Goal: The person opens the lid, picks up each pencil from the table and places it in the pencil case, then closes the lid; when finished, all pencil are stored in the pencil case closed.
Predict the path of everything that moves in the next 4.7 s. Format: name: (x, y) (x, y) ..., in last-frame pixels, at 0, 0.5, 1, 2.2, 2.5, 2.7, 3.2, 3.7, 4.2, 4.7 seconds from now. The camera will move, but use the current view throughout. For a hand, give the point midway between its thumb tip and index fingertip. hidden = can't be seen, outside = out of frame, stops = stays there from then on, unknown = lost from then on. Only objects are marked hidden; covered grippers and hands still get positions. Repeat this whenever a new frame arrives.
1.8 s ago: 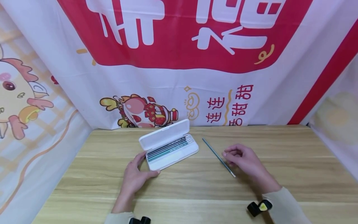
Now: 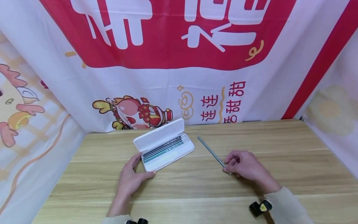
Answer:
teal green pencil: (214, 155) (213, 154) (212, 154) (219, 133) (218, 135) (213, 138) (189, 143) (167, 141) (164, 146) (163, 146)
right hand: (221, 166) (221, 168) (221, 168) (228, 148) (227, 150) (224, 151) (207, 141) (184, 134) (178, 136) (176, 137)

